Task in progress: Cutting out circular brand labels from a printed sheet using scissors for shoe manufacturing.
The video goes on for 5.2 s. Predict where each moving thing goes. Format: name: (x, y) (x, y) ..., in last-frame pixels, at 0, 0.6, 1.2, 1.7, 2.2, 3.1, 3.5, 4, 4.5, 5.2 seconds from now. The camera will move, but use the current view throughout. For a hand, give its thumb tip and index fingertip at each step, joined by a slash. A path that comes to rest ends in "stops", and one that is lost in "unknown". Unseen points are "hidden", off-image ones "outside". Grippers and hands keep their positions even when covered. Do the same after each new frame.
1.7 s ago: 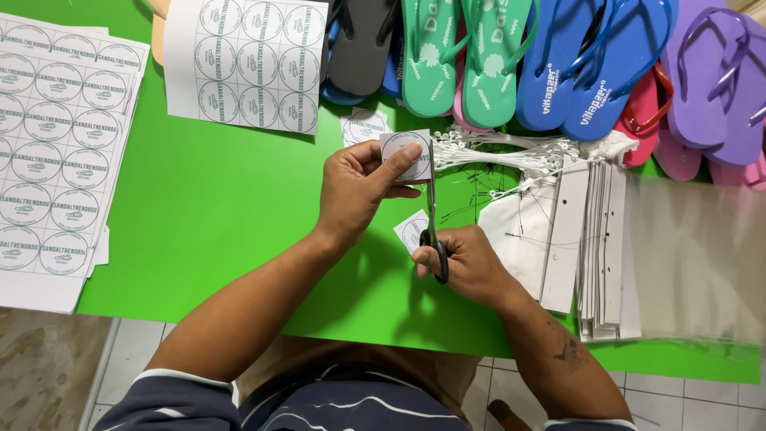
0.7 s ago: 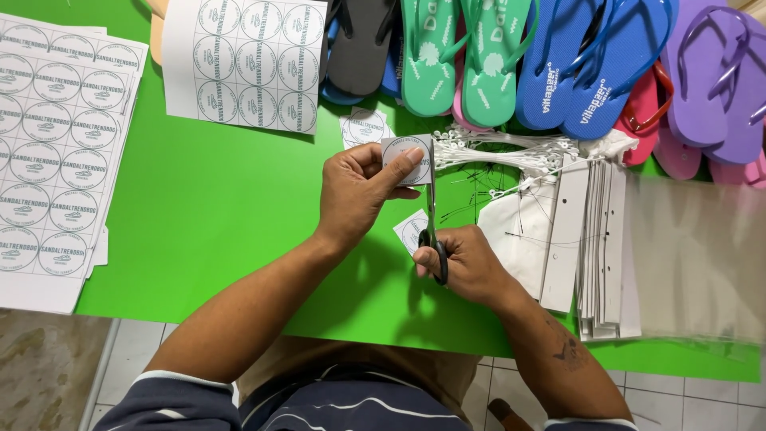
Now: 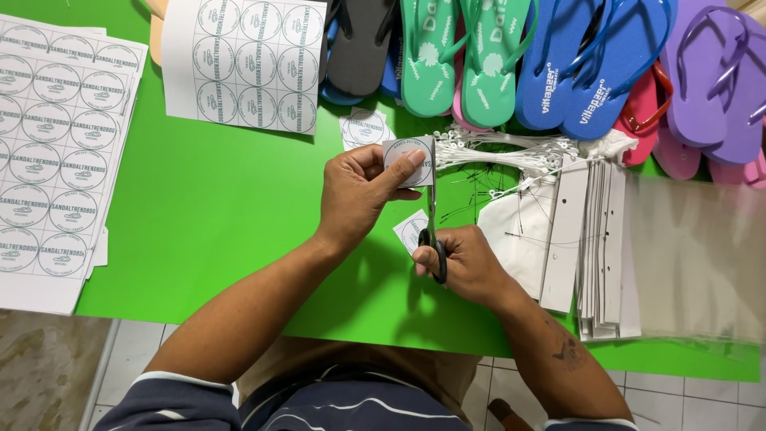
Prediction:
black-handled scissors: (432, 219) (439, 212) (548, 195) (507, 199) (521, 187) (512, 186) (543, 183) (544, 180) (543, 179) (540, 189)
square paper label with round logo: (408, 162) (411, 165) (436, 196) (439, 193) (454, 191) (446, 160) (414, 124) (412, 124) (396, 111) (374, 131)
left hand: (415, 160)/(408, 169) (420, 160)/(412, 168) (449, 195)/(437, 197) (436, 165)/(430, 155) (446, 202)/(437, 201) (429, 167)/(422, 166) (402, 127)/(394, 131) (401, 129)/(393, 133) (382, 115)/(375, 119) (360, 118)/(357, 132)
right hand: (408, 247)/(420, 272) (415, 238)/(426, 267) (471, 196)/(493, 186) (444, 211)/(476, 196) (472, 193)/(505, 186) (472, 187)/(494, 181) (495, 174)/(491, 172) (491, 177)/(488, 173) (488, 177)/(486, 174) (481, 186)/(483, 177)

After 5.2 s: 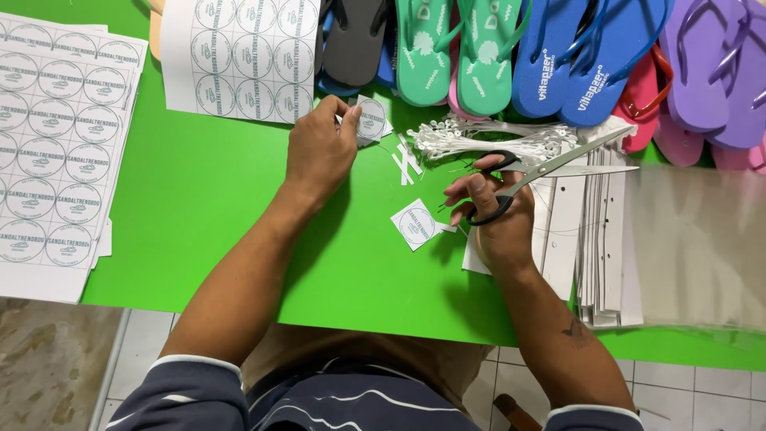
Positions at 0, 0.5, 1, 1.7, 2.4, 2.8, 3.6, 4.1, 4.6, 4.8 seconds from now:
black-handled scissors: (535, 174) (531, 175) (535, 170) (555, 170) (522, 181) (478, 160) (516, 165) (431, 210) (509, 168) (521, 175)
square paper label with round logo: (415, 224) (415, 224) (415, 224) (417, 227) (434, 206) (417, 178) (424, 152) (437, 180) (424, 154) (435, 169)
left hand: (355, 107)/(353, 122) (352, 126)/(361, 113) (433, 175)/(418, 160) (411, 233)/(411, 205) (434, 210)/(438, 146) (434, 171)/(420, 121) (427, 158)/(420, 160) (432, 186)/(429, 187) (427, 163)/(421, 167) (438, 179)/(429, 181)
right hand: (475, 172)/(478, 164) (470, 176)/(475, 167) (494, 181)/(469, 172) (540, 182)/(476, 169) (438, 194)/(470, 166) (438, 193)/(468, 172) (487, 176)/(454, 172) (429, 247)/(406, 225) (455, 182)/(464, 171) (450, 184)/(474, 171)

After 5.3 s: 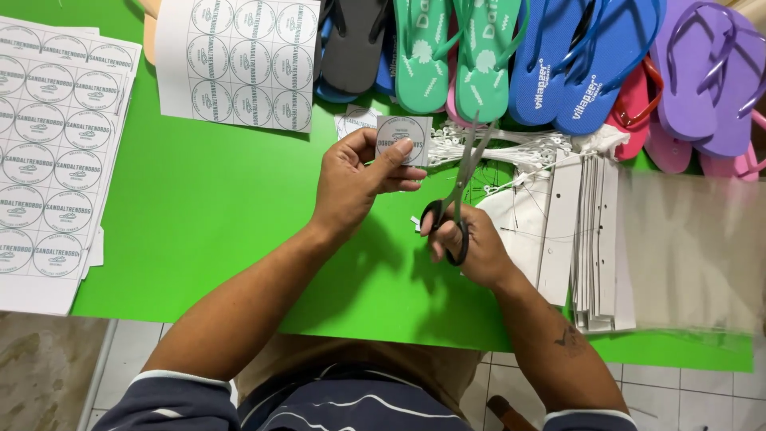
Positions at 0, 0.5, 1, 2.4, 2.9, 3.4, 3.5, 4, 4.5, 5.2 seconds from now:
black-handled scissors: (458, 192) (435, 204) (431, 207) (431, 207) (430, 206) (431, 206) (431, 206) (429, 205) stops
square paper label with round logo: (403, 141) (399, 137) (409, 149) (409, 149) (406, 148) (405, 148) (405, 148) (403, 149) (392, 155) (395, 158)
right hand: (440, 222)/(419, 231) (419, 237)/(413, 251) (413, 241)/(417, 255) (414, 238)/(419, 256) (412, 237)/(420, 259) (411, 238)/(422, 260) (411, 237)/(422, 259) (410, 239)/(423, 260) stops

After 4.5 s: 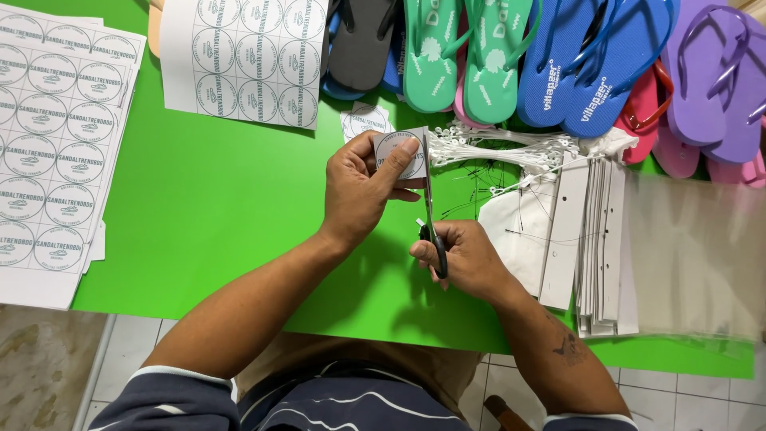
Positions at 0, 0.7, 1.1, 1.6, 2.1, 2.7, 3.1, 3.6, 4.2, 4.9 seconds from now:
black-handled scissors: (430, 208) (431, 209) (432, 209) (447, 194) (502, 185) (551, 196) (540, 195) (534, 193) (442, 206) (439, 205)
square paper label with round logo: (400, 154) (403, 158) (406, 160) (406, 161) (406, 162) (434, 204) (436, 189) (440, 169) (417, 145) (420, 149)
left hand: (413, 141)/(405, 156) (416, 145)/(407, 159) (420, 146)/(411, 163) (424, 147)/(414, 161) (423, 149)/(414, 163) (452, 204)/(438, 206) (447, 195)/(437, 193) (443, 174)/(434, 181) (414, 150)/(407, 162) (417, 153)/(408, 165)
right hand: (409, 244)/(422, 265) (410, 243)/(422, 264) (409, 243)/(422, 263) (421, 231)/(429, 254) (495, 202)/(450, 216) (469, 195)/(494, 180) (457, 194)/(489, 180) (458, 196)/(476, 185) (422, 237)/(416, 248) (421, 237)/(417, 251)

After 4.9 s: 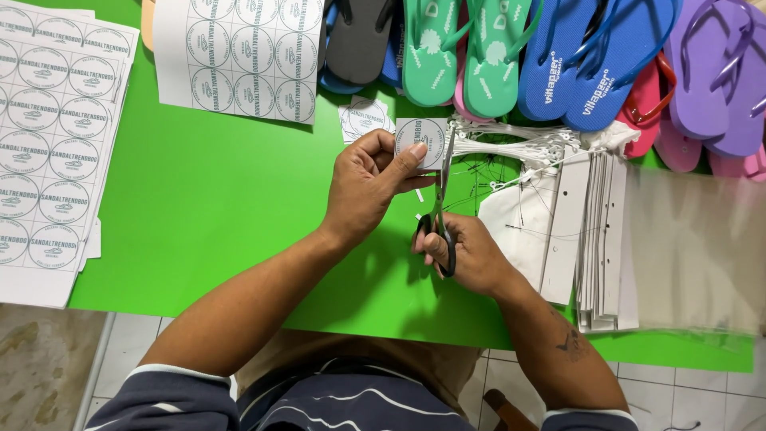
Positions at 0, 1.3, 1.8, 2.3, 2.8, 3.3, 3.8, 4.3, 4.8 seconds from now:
black-handled scissors: (439, 201) (438, 202) (438, 202) (438, 201) (438, 200) (438, 200) (440, 200) (462, 186) (556, 190)
square paper label with round logo: (420, 144) (419, 142) (418, 142) (418, 141) (417, 141) (418, 140) (421, 143) (423, 148) (450, 196)
left hand: (417, 148)/(408, 160) (417, 146)/(409, 159) (416, 145)/(408, 158) (416, 145)/(408, 158) (417, 144)/(409, 158) (417, 144)/(409, 158) (419, 147)/(411, 162) (421, 151)/(413, 163) (457, 203)/(442, 204)
right hand: (421, 234)/(417, 248) (419, 232)/(421, 251) (418, 231)/(422, 254) (416, 231)/(422, 255) (414, 231)/(423, 255) (416, 231)/(424, 255) (416, 230)/(425, 255) (435, 215)/(439, 241) (473, 184)/(504, 174)

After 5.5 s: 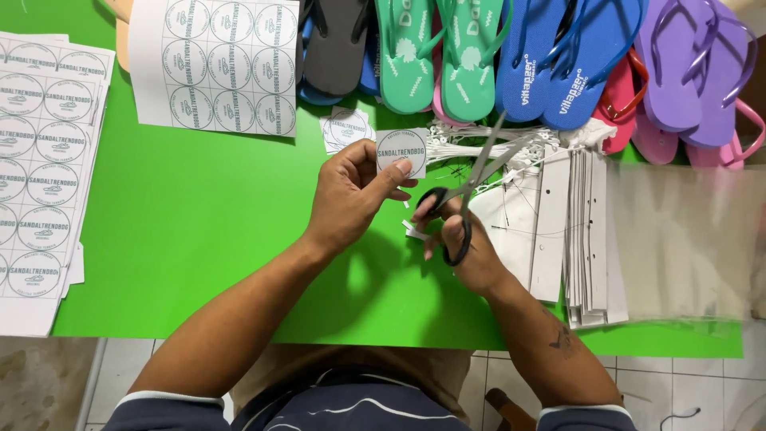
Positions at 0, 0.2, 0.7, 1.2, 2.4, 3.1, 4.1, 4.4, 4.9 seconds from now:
black-handled scissors: (469, 187) (431, 202) (419, 211) (420, 209) (434, 195) (537, 189) (463, 187) (428, 203) (427, 205)
square paper label with round logo: (401, 153) (391, 144) (393, 145) (395, 146) (393, 145) (431, 201) (402, 160) (399, 154) (403, 160)
left hand: (411, 162)/(403, 168) (394, 156)/(387, 163) (397, 156)/(388, 166) (399, 157)/(389, 167) (397, 155)/(388, 166) (435, 212)/(425, 213) (404, 163)/(395, 171) (400, 155)/(386, 164) (403, 161)/(390, 163)
right hand: (455, 216)/(415, 211) (413, 232)/(401, 243) (406, 239)/(405, 257) (403, 237)/(406, 259) (411, 224)/(414, 251) (460, 192)/(490, 178) (451, 217)/(414, 211) (413, 233)/(401, 244) (412, 232)/(403, 245)

